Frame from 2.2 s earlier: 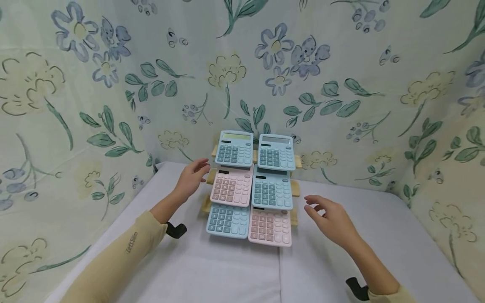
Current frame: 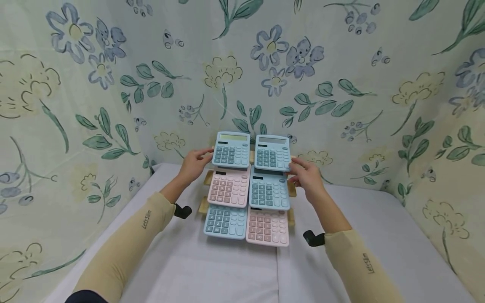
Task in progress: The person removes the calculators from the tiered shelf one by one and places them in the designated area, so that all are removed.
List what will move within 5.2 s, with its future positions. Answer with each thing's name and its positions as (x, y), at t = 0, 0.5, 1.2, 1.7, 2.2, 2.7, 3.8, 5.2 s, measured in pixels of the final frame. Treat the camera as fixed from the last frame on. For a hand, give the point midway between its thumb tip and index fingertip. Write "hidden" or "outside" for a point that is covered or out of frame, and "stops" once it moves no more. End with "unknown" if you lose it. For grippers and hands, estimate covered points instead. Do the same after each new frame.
right hand: (296, 161) (293, 161) (292, 158) (291, 157) (293, 161) (292, 172) (292, 160) (290, 165)

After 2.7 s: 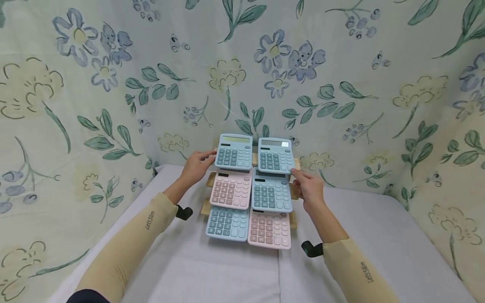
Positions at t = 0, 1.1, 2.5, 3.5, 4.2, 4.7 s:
light blue calculator with dark display: (276, 157) (277, 153) (278, 157) (284, 157) (284, 158) (289, 155)
right hand: (296, 171) (295, 160) (294, 164) (303, 163) (302, 163) (309, 162)

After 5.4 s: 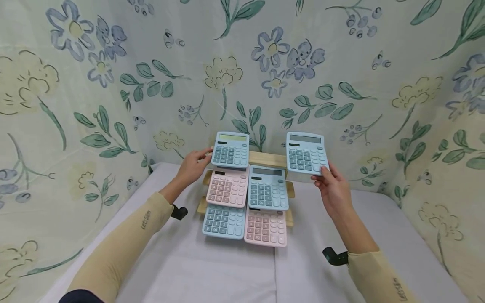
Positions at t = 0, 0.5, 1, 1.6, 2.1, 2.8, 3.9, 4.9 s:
light blue calculator with dark display: (307, 154) (328, 159) (351, 168) (362, 185) (359, 195) (355, 201) (366, 210) (366, 212)
right hand: (327, 162) (354, 167) (376, 178) (386, 194) (383, 203) (381, 209) (395, 218) (398, 225)

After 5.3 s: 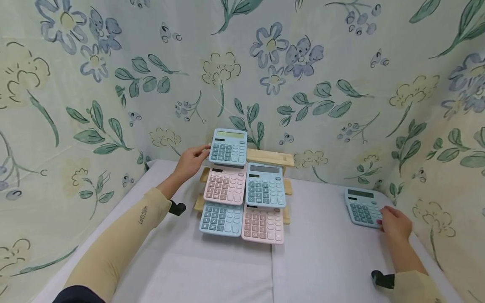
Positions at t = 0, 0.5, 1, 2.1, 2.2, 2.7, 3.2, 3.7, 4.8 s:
right hand: (393, 209) (367, 193) (342, 178) (296, 164) (293, 163) (275, 159) (262, 158) (253, 161) (248, 159)

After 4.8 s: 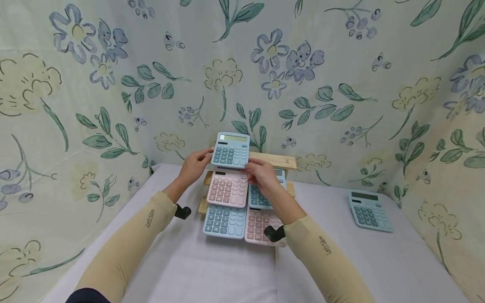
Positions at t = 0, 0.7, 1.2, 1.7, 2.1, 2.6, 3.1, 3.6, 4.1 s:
right hand: (250, 162) (249, 162) (248, 162) (256, 163) (260, 164) (257, 165) (256, 163) stops

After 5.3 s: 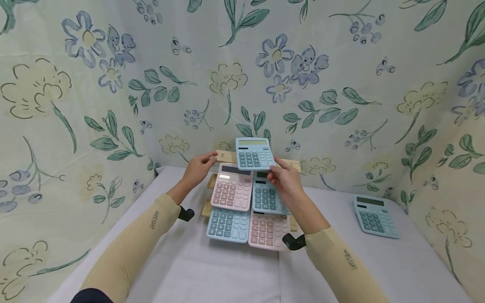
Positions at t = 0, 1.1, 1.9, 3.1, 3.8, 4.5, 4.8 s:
light blue calculator with yellowish display: (255, 154) (294, 152) (330, 168) (334, 200) (339, 202) stops
right hand: (277, 161) (317, 159) (355, 178) (359, 212) (365, 216) (378, 227) (385, 229)

